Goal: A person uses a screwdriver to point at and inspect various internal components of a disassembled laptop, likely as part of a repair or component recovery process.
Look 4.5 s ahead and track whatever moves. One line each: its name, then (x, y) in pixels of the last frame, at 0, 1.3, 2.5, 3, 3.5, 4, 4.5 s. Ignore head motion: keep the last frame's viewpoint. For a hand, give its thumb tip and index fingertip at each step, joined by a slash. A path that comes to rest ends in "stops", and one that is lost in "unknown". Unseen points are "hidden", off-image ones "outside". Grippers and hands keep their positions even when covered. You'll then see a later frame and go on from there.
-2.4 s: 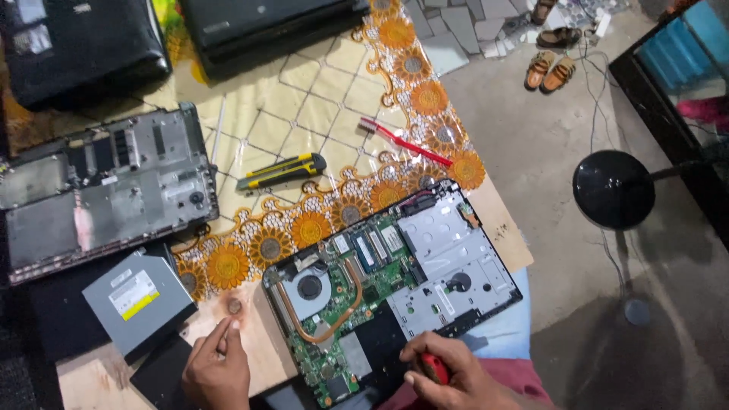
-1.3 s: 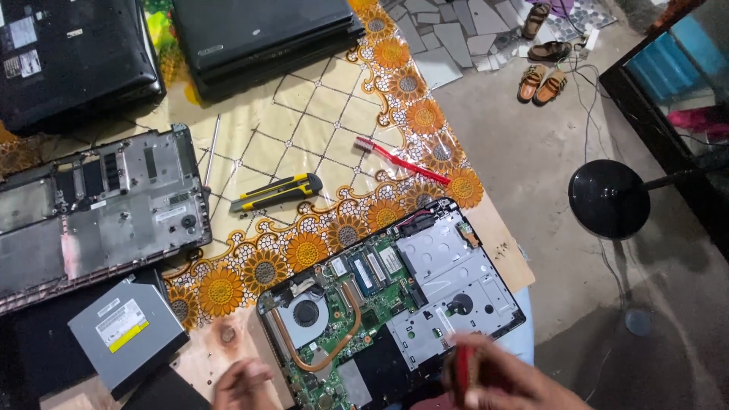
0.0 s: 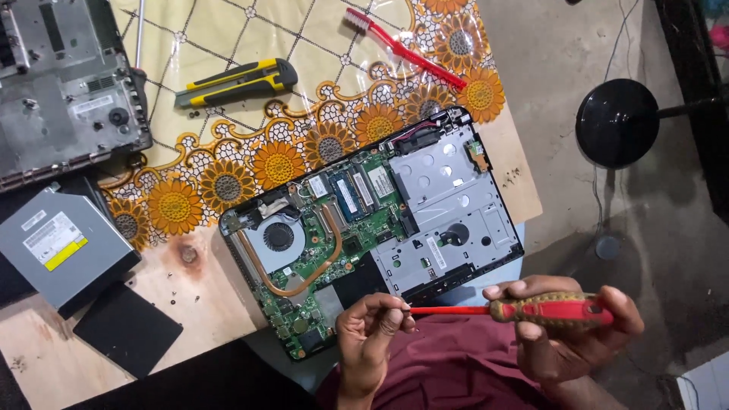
red screwdriver with tan grip: (513, 310) (493, 281) (469, 259) (356, 286) (313, 303) (336, 293) (293, 321)
tiny screw: (406, 311) (394, 297) (371, 282) (285, 309) (257, 310) (278, 298) (250, 312)
left hand: (400, 314)/(400, 305) (390, 309)/(390, 295) (293, 331)/(280, 327) (311, 314)/(300, 312) (311, 311)/(304, 314) (310, 311)/(300, 315) (302, 312)/(296, 316)
right hand: (522, 325)/(598, 300) (513, 293)/(570, 244) (496, 267)/(500, 237) (380, 294)/(383, 256) (338, 308)/(318, 299) (374, 281)/(333, 272) (339, 336)/(301, 313)

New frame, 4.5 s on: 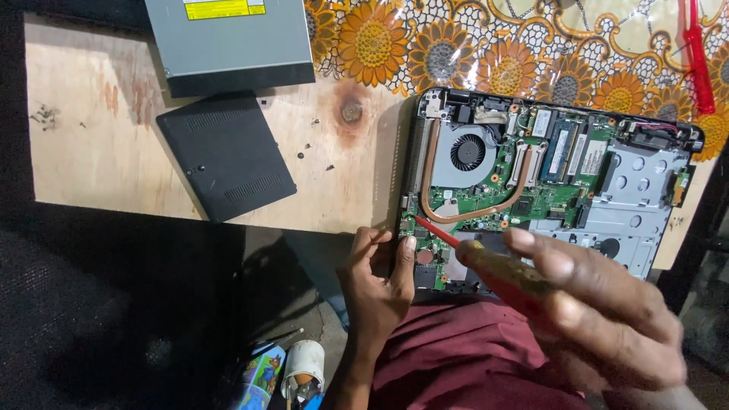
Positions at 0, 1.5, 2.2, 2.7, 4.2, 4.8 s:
red screwdriver with tan grip: (487, 262) (457, 256) (450, 267) (481, 262) (482, 260) (469, 261)
left hand: (410, 243)/(399, 243) (413, 240)/(396, 234) (414, 238)/(399, 239) (413, 238)/(405, 240) (412, 276)/(393, 240) (414, 276)/(395, 240)
right hand: (568, 313)/(547, 267) (492, 318)/(501, 331) (476, 340)/(486, 337) (480, 305)/(540, 318) (488, 315)/(553, 320) (476, 292)/(538, 276)

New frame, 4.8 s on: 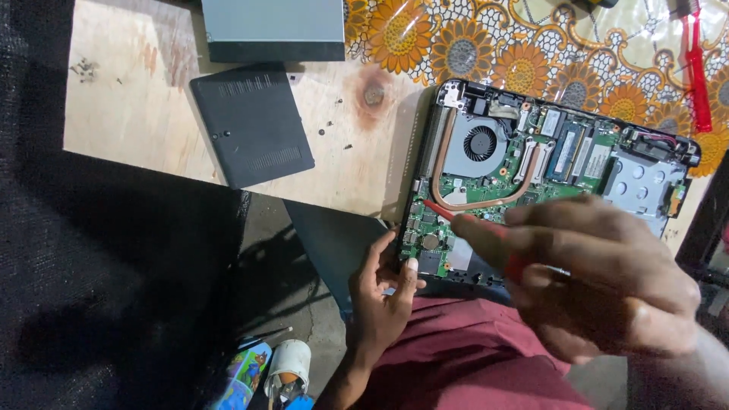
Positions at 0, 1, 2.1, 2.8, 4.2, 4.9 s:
red screwdriver with tan grip: (478, 237) (475, 237) (466, 232) (459, 218) (470, 229) (462, 230)
left hand: (415, 267)/(399, 232) (412, 268)/(397, 235) (413, 266)/(397, 232) (405, 265)/(390, 230) (404, 264)/(389, 229) (403, 261)/(395, 261)
right hand: (482, 269)/(544, 247) (498, 293)/(524, 285) (477, 275)/(502, 286) (457, 297)/(482, 245) (471, 275)/(509, 268) (471, 270)/(499, 284)

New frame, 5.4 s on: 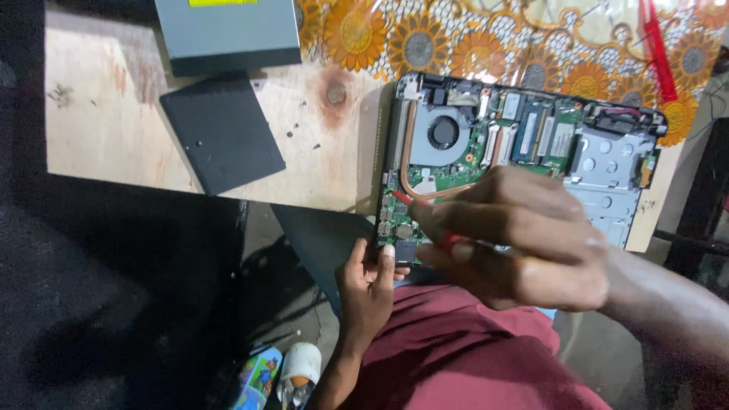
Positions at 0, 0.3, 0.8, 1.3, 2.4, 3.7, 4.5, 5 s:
red screwdriver with tan grip: (425, 216) (425, 222) (559, 250) (549, 265) (562, 273) (616, 318) (601, 327) (598, 316)
tiny screw: hidden hidden hidden hidden hidden (510, 259) (502, 263) (494, 258)
left hand: (393, 252)/(391, 257) (383, 250)/(369, 236) (271, 121)/(272, 102) (281, 115)/(287, 96) (281, 124)/(275, 124) (505, 261)/(504, 256) (498, 262)/(499, 259) (489, 259)/(489, 253)
right hand: (427, 244)/(463, 266) (430, 256)/(440, 249) (576, 273)/(666, 263) (568, 286)/(636, 274) (575, 300)/(646, 297) (632, 350)/(716, 360) (621, 355)/(648, 332) (612, 348)/(688, 357)

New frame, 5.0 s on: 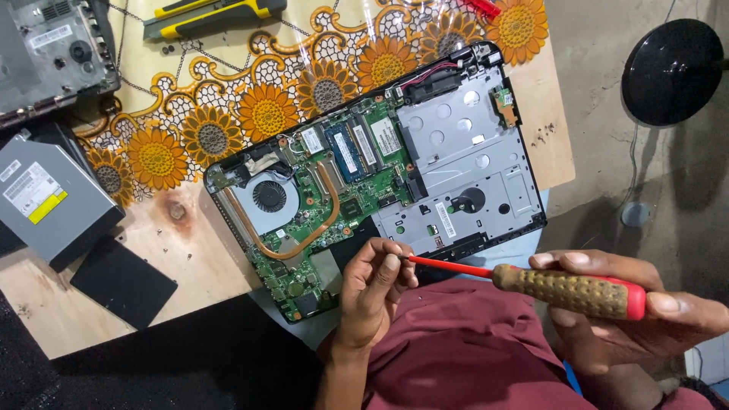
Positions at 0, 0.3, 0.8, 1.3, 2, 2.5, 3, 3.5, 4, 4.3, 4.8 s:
red screwdriver with tan grip: (526, 282) (528, 278) (523, 269) (520, 264) (534, 251) (554, 207) (529, 191) (512, 194) (514, 202) (516, 203) (507, 196)
tiny screw: (403, 256) (406, 255) (403, 251) (401, 247) (404, 231) (428, 185) (420, 167) (411, 165) (413, 167) (414, 165) (415, 160)
left hand: (395, 261)/(398, 252) (396, 259)/(403, 249) (394, 258)/(404, 247) (390, 255)/(406, 244) (370, 241)/(378, 229) (392, 181)/(405, 141) (395, 180)/(400, 145) (399, 174)/(400, 154) (396, 179)/(362, 120) (396, 177)/(349, 109) (399, 176)/(351, 108)
right hand: (564, 314)/(650, 307) (558, 307)/(659, 302) (559, 301)/(653, 290) (557, 293)/(641, 281) (576, 280)/(665, 256) (598, 234)/(691, 229) (560, 217)/(640, 208) (537, 225)/(615, 215) (537, 232)/(616, 229) (537, 233)/(613, 227) (529, 232)/(604, 222)

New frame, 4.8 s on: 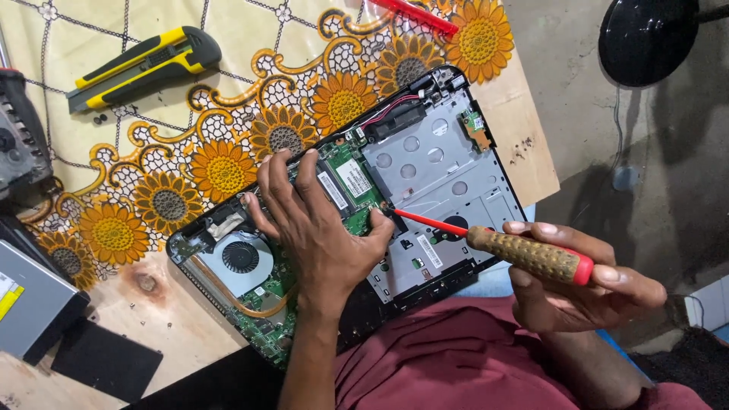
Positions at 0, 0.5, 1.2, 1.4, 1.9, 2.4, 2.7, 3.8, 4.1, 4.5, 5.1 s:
red screwdriver with tan grip: (493, 241) (489, 237) (449, 245) (430, 250) (415, 328) (464, 271) (451, 280) (440, 243) (451, 248) (471, 269) (543, 283)
left hand: (377, 214)/(313, 155) (376, 213)/(314, 154) (380, 206)/(317, 148) (391, 204)/(320, 142) (387, 189)/(325, 140) (383, 203)/(326, 141) (382, 201)/(327, 142) (364, 202)/(318, 142) (361, 199)/(317, 141) (353, 195)/(316, 143) (367, 263)/(385, 230)
right hand: (521, 278)/(602, 275) (517, 274)/(596, 273) (446, 279)/(502, 275) (433, 292)/(472, 291) (396, 346)/(398, 358) (460, 308)/(480, 292) (434, 310)/(470, 318) (440, 273)/(465, 256) (467, 277)/(513, 271) (505, 299)/(571, 303) (676, 326)/outside

